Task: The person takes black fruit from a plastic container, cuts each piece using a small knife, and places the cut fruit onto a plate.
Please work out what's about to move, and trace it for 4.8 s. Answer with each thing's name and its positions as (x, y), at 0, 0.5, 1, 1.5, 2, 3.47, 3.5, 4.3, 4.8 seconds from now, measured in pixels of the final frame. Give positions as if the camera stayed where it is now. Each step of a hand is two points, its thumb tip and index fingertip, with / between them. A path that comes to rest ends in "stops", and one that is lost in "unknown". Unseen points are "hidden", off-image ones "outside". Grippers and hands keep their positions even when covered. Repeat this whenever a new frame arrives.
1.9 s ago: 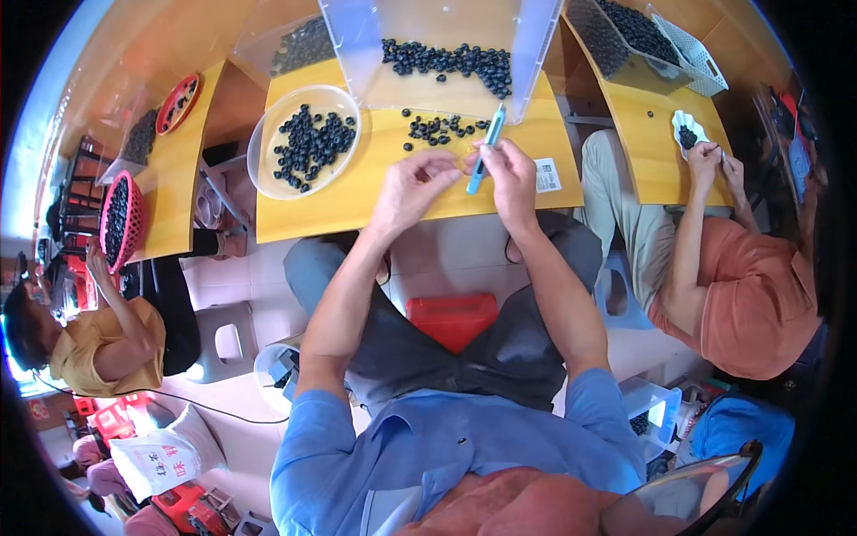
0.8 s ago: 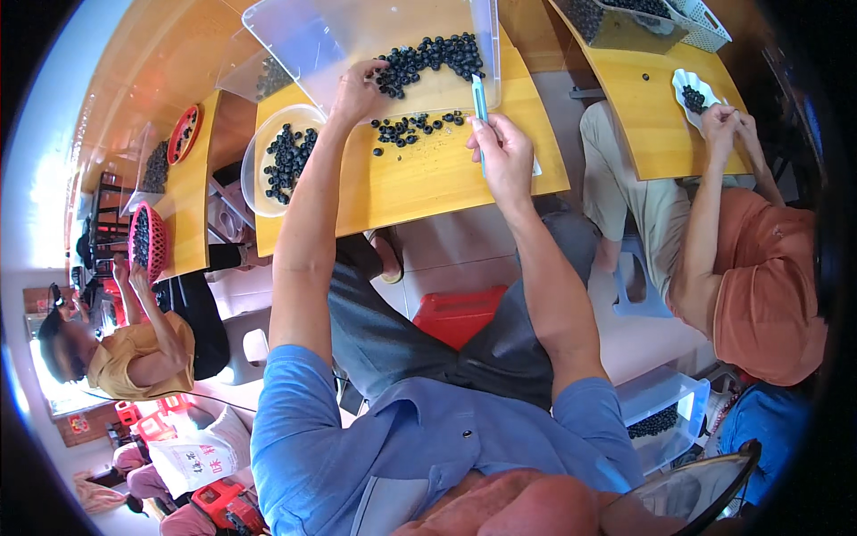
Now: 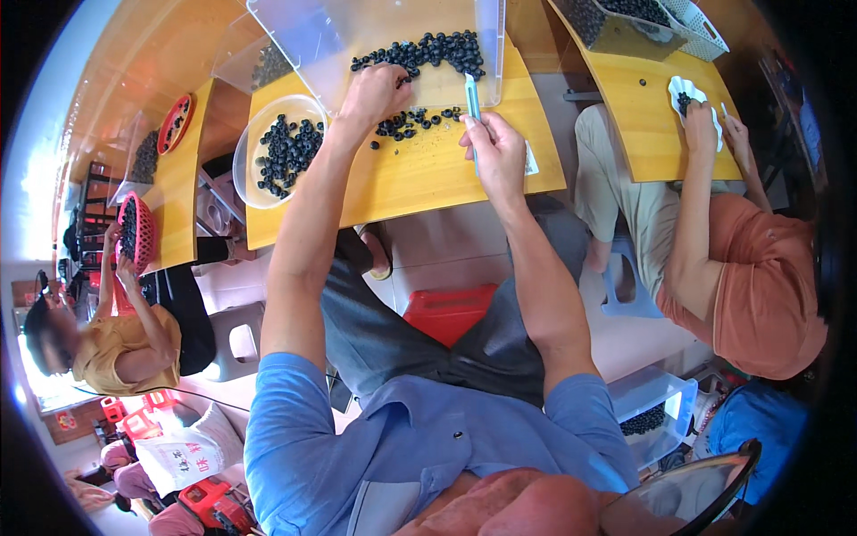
small blue utility knife: (474, 115) (449, 128) (445, 130) (437, 156) (437, 154) (441, 145) (440, 145) stops
small black fruit: (404, 82) (430, 144) (421, 145) (414, 149) (417, 149) hidden hidden hidden hidden
small black fruit: hidden hidden hidden hidden hidden (400, 92) (399, 91) (409, 152) (407, 150)
left hand: (408, 86)/(404, 76) (430, 152)/(430, 134) (423, 151)/(415, 140) (418, 156)/(410, 144) (419, 157)/(412, 147) (398, 95)/(398, 86) (399, 97)/(397, 88) (408, 156)/(408, 144) (408, 154)/(402, 145)
right hand: (465, 119)/(461, 121) (437, 140)/(435, 140) (448, 138)/(447, 132) (453, 162)/(439, 145) (456, 161)/(440, 143) (448, 151)/(447, 142) (448, 151)/(447, 142) (436, 157)/(431, 145) (446, 159)/(439, 144)

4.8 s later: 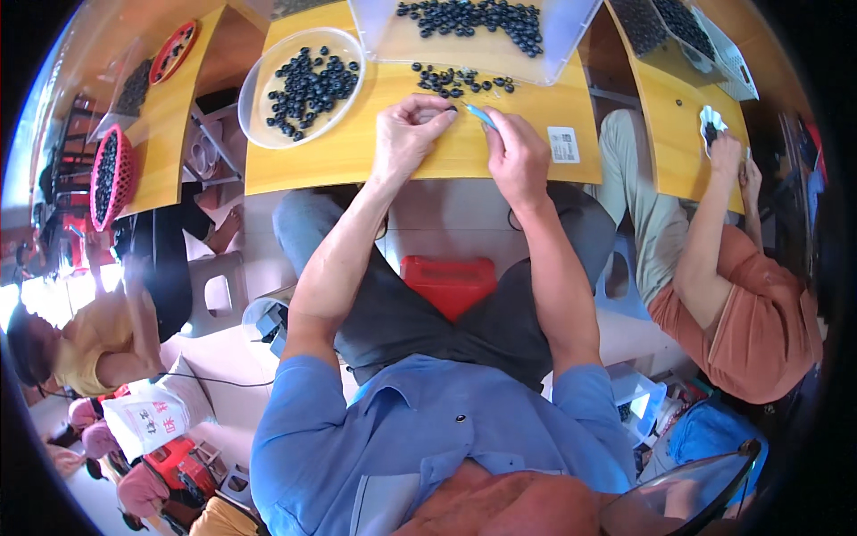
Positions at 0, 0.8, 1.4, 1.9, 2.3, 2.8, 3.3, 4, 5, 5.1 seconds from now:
small black fruit: hidden hidden hidden hidden hidden (433, 78) (447, 100) (454, 109) hidden hidden
left hand: (452, 114)/(445, 103) (452, 116)/(441, 97) (442, 118)/(425, 92) (375, 66)/(378, 52) (421, 38)/(416, 31) (437, 84)/(431, 71) (447, 111)/(450, 94) (456, 117)/(446, 101) (345, 78)/(336, 68) (323, 76)/(314, 65)

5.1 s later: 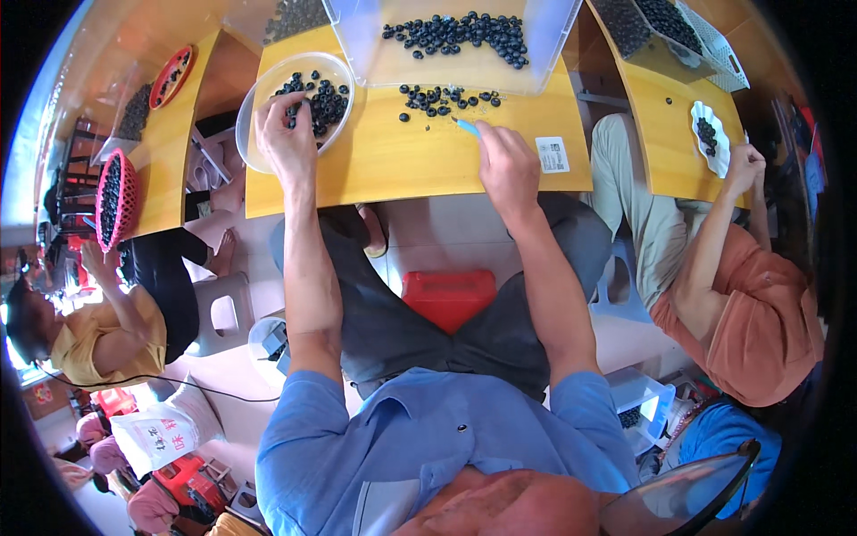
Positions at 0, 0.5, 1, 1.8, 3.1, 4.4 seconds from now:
small black fruit: hidden hidden (411, 74) (440, 123) hidden hidden
left hand: (311, 102)/(302, 92) (418, 52)/(405, 50) (412, 82)/(412, 69) (441, 129)/(433, 109) (384, 80)/(384, 66) (427, 59)/(417, 47)

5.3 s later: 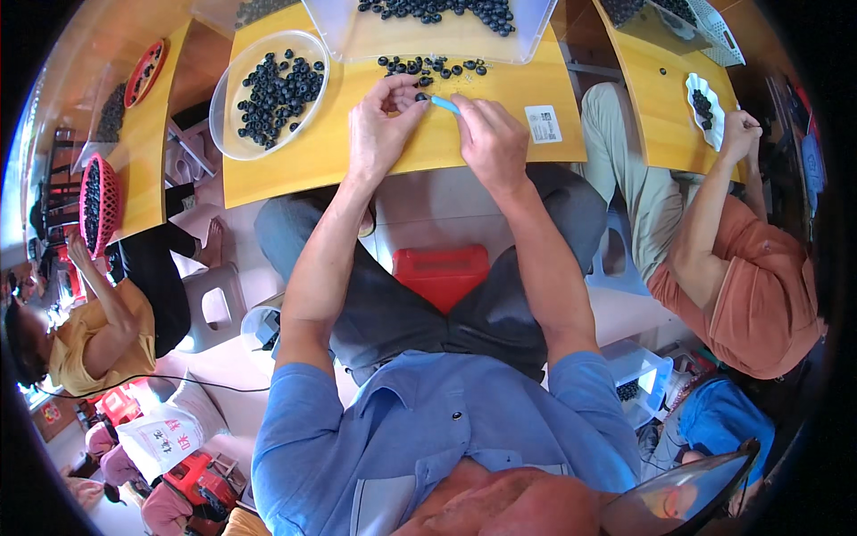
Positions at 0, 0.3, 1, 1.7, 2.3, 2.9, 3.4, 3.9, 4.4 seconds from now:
small black fruit: hidden hidden hidden hidden hidden hidden (404, 80) (420, 101) (422, 102)
left hand: (424, 102)/(413, 80) (423, 105)/(412, 79) (411, 103)/(399, 81) (412, 35)/(413, 21) (410, 42)/(409, 33) (403, 45)/(404, 38) (401, 86)/(399, 75) (421, 110)/(415, 96) (424, 108)/(412, 84)

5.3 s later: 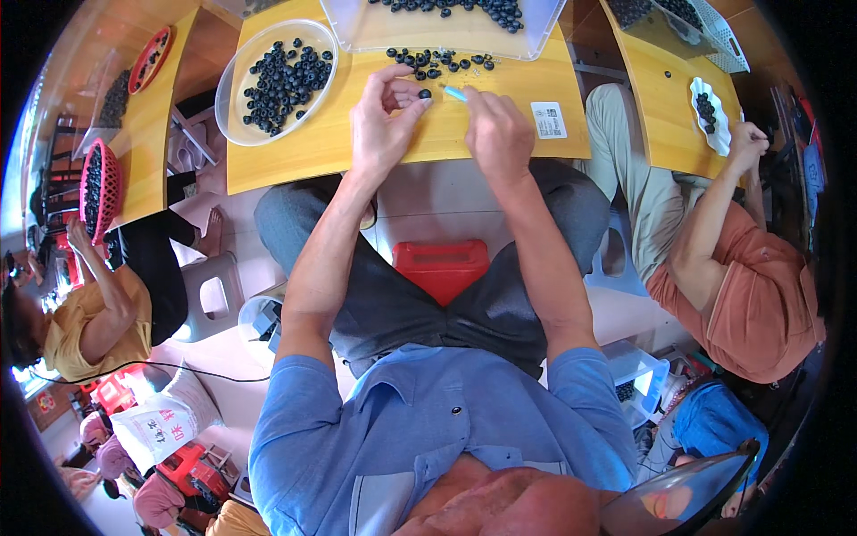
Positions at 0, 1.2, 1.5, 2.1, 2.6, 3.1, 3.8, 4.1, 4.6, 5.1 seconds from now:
small blue utility knife: (461, 96) (463, 96) (478, 90) (494, 79) (480, 85) (464, 94) (458, 98) (466, 92) stops
small black fruit: hidden hidden hidden hidden (408, 71) (435, 89) (434, 90) (424, 88) hidden hidden
left hand: (426, 102)/(409, 71) (293, 71)/(288, 63) (441, 24)/(439, 12) (419, 23)/(418, 19) (399, 66)/(407, 60) (435, 96)/(431, 83) (433, 98)/(427, 85) (424, 97)/(416, 83) (283, 65)/(272, 51) (425, 12)/(418, 4)
right hand: (474, 112)/(464, 91) (474, 106)/(471, 89) (483, 101)/(484, 83) (499, 85)/(499, 74) (484, 94)/(486, 80) (472, 101)/(471, 86) (472, 107)/(468, 92) (479, 105)/(473, 87) stops

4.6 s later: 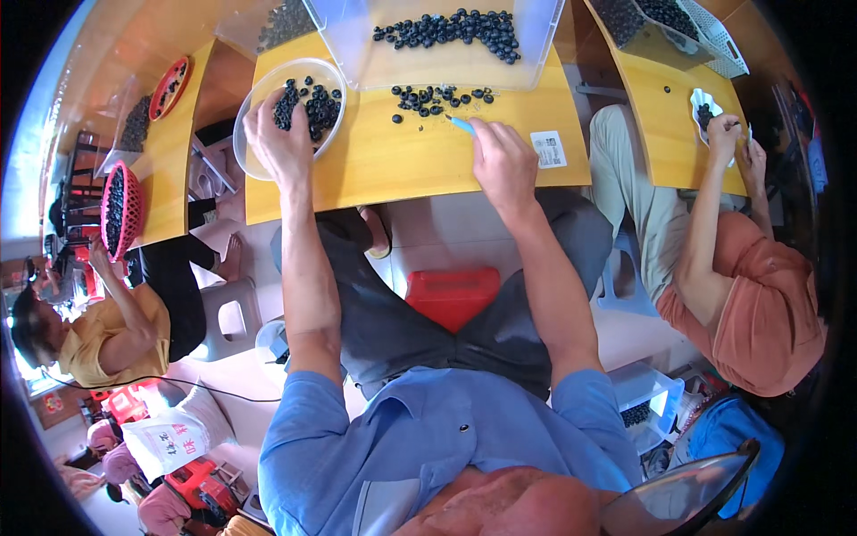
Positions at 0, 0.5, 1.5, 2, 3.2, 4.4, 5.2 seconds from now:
left hand: (294, 103)/(284, 90) (427, 46)/(420, 38) (428, 131)/(425, 120) (433, 134)/(426, 124) (402, 55)/(398, 42) (425, 128)/(422, 114) (434, 135)/(424, 107)

